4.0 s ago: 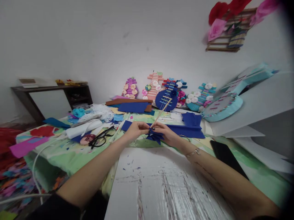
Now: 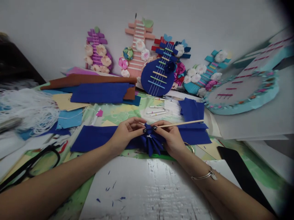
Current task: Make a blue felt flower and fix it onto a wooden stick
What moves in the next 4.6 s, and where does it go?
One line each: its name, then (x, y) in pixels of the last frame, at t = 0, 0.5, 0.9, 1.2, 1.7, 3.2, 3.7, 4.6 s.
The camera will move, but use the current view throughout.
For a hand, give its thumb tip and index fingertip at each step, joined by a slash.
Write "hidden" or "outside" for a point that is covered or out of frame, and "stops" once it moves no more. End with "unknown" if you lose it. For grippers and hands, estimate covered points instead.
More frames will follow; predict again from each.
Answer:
thin wooden stick: (178, 124) (176, 125) (175, 126) (175, 125) (177, 125) (179, 132) stops

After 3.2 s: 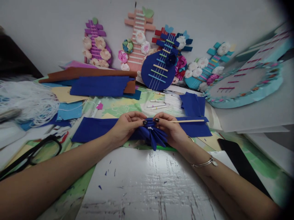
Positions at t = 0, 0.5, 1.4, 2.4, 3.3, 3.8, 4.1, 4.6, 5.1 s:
blue felt flower: (152, 133) (151, 133) (148, 132) (150, 132) (145, 130) (143, 132) (140, 128) (142, 130) (145, 133)
thin wooden stick: (180, 122) (180, 120) (179, 120) (181, 123) (179, 124) (176, 122) (172, 116) (181, 108) (165, 122)
left hand: (147, 121)/(145, 118) (146, 123)/(145, 119) (146, 123)/(145, 119) (146, 123)/(144, 118) (142, 117)/(144, 112) (147, 125)/(145, 111) (144, 122)/(140, 109) (152, 135)/(146, 113) (157, 146)/(151, 111)
right hand: (155, 120)/(156, 120) (154, 120)/(154, 120) (150, 122)/(150, 119) (152, 124)/(152, 119) (151, 126)/(152, 121) (151, 124)/(149, 119) (161, 112)/(156, 114) (185, 103)/(180, 98) (149, 126)/(150, 124)

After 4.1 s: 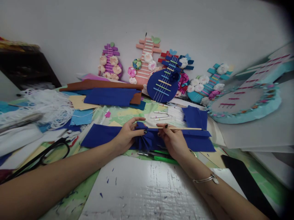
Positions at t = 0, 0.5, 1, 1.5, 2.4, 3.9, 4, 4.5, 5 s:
blue felt flower: (144, 138) (146, 139) (148, 143) (147, 144) (150, 144) (145, 146) (145, 146) (147, 146) (147, 146)
thin wooden stick: (174, 128) (182, 122) (167, 134) (166, 141) (170, 141) (172, 134) stops
left hand: (148, 132)/(145, 119) (155, 145)/(150, 124) (159, 156)/(155, 123) (159, 157)/(158, 123) (154, 132)/(152, 128) (149, 127)/(151, 133) (149, 127)/(149, 133) (151, 132)/(151, 131) (149, 133)/(153, 132)
right hand: (164, 124)/(159, 125) (186, 118)/(181, 112) (152, 136)/(154, 135) (152, 143)/(156, 139) (156, 136)/(159, 135) (159, 133)/(155, 135) (158, 134)/(154, 135) (162, 133)/(156, 135) (163, 134)/(155, 135)

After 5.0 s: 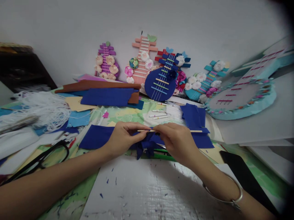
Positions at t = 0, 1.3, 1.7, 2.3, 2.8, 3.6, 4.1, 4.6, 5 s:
thin wooden stick: (170, 131) (172, 131) (169, 130) (166, 129) (164, 130) (170, 127) (168, 127) (164, 116) (166, 117)
left hand: (148, 132)/(151, 130) (150, 131)/(152, 128) (148, 130)/(148, 125) (148, 131)/(147, 123) (148, 131)/(147, 122) (148, 135)/(148, 131) (148, 139)/(150, 134) (147, 133)/(144, 126) (149, 135)/(145, 128)
right hand: (161, 132)/(153, 133) (154, 132)/(157, 134) (156, 132)/(150, 127) (158, 131)/(152, 132) (158, 130)/(152, 132) (157, 131)/(150, 134) (155, 133)/(149, 136) (155, 130)/(155, 130) (150, 135)/(151, 138)

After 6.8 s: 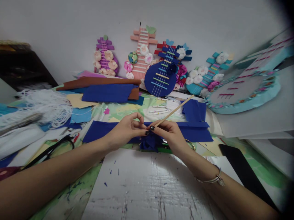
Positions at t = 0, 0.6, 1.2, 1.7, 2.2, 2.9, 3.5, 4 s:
thin wooden stick: (173, 112) (171, 114) (172, 114) (172, 115) (172, 118) (170, 118) (167, 120) (168, 119)
left hand: (151, 131)/(142, 123) (150, 131)/(143, 123) (148, 133)/(145, 123) (147, 132)/(144, 120) (147, 133)/(146, 119) (146, 134)/(147, 124) (144, 139)/(148, 126) (144, 141)/(144, 131)
right hand: (150, 128)/(149, 129) (151, 127)/(149, 128) (153, 126)/(151, 127) (153, 126)/(152, 126) (154, 126)/(154, 127) (154, 128)/(154, 127) (153, 133)/(152, 131) (153, 134)/(151, 132)

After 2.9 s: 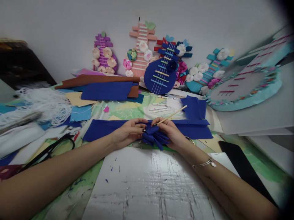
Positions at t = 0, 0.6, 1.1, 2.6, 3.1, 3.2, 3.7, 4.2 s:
blue felt flower: (153, 136) (152, 138) (152, 140) (149, 141) stops
left hand: (146, 132)/(147, 121) (144, 137)/(148, 124) (144, 138)/(144, 129) (142, 140)/(135, 131) (143, 139)/(135, 131) (143, 138)/(136, 131) (143, 137)/(138, 130) (143, 138)/(139, 130)
right hand: (154, 126)/(154, 125) (153, 130)/(152, 128) (153, 131)/(151, 129) (154, 134)/(150, 130) (152, 133)/(149, 130) stops

